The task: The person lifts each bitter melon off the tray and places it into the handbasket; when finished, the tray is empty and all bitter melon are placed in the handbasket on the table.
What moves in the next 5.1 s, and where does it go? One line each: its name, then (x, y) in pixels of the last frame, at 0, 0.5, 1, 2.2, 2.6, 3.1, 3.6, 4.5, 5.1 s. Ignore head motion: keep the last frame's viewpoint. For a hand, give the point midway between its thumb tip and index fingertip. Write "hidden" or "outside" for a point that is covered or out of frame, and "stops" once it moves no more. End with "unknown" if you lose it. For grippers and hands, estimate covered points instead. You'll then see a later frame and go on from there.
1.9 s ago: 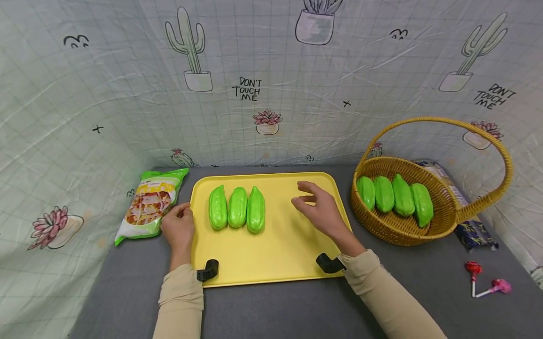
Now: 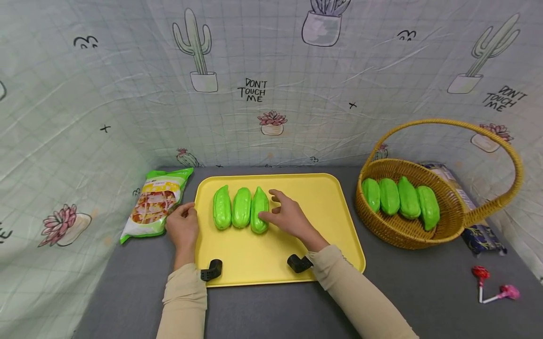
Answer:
green plastic bitter melon: (260, 211) (260, 210) (259, 210) (263, 210) (265, 207) (268, 206) (270, 206) (277, 203) (282, 202)
right hand: (262, 202) (255, 205) (253, 209) (258, 207) (260, 205) (262, 204) (265, 204) (272, 202) (279, 201)

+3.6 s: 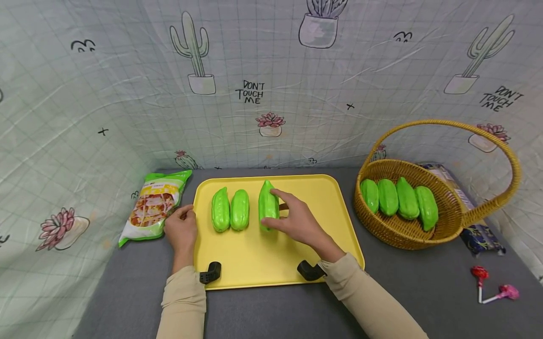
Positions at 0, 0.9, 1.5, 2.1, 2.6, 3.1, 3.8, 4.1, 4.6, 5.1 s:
green plastic bitter melon: (268, 207) (275, 205) (281, 203) (292, 200) (304, 199) (318, 199) (345, 197) (361, 195) (379, 193) (395, 194)
right hand: (264, 205) (271, 204) (277, 203) (290, 199) (301, 199) (317, 199) (346, 196) (363, 195) (384, 191) (398, 191)

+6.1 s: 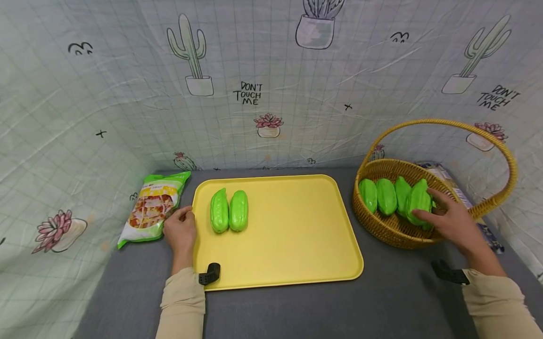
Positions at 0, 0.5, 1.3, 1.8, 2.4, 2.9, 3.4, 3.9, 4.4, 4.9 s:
green plastic bitter melon: (418, 203) (420, 204) (417, 219) stops
right hand: (419, 198) (422, 197) (413, 184) (409, 181) (397, 182) (378, 183) (359, 185) (335, 186) (313, 190) (296, 194)

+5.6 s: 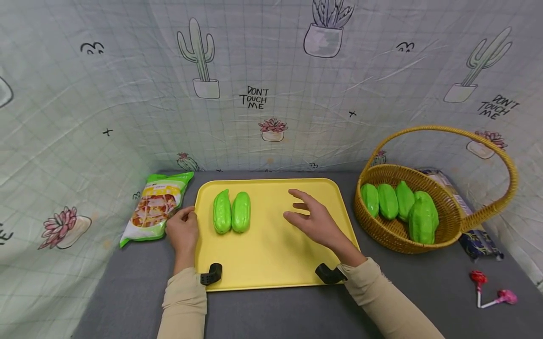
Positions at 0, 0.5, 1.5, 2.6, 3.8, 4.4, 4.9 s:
right hand: (284, 202) (275, 203) (265, 206) (252, 211) (237, 210) stops

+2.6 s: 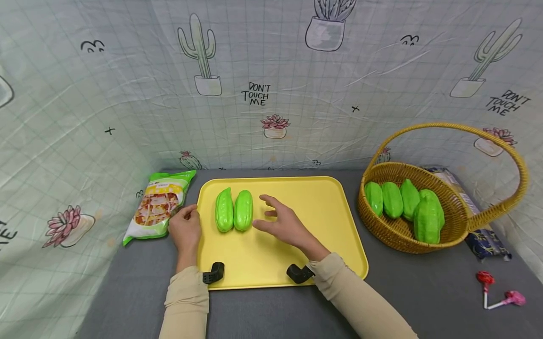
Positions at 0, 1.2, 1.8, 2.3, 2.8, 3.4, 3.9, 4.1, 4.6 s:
green plastic bitter melon: (243, 211) (243, 211) (242, 211) (242, 210) (244, 212) (246, 216) (248, 212) (248, 209) (258, 205)
right hand: (254, 209) (239, 208) (239, 208) (238, 210) (241, 212) (243, 215) (248, 210) (250, 207) (259, 204)

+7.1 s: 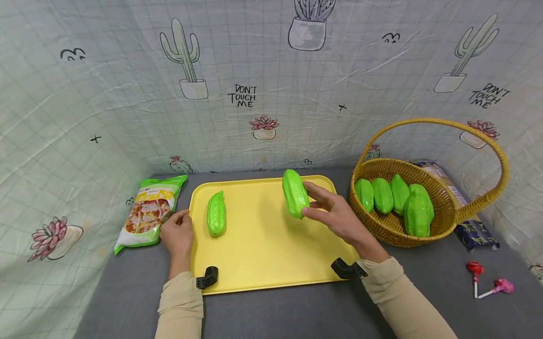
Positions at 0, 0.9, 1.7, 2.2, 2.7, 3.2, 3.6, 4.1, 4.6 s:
green plastic bitter melon: (295, 194) (322, 192) (354, 188) (369, 190) (388, 192) (394, 195) (394, 196) (391, 198) (388, 202)
right hand: (300, 196) (330, 196) (364, 193) (379, 194) (397, 195) stops

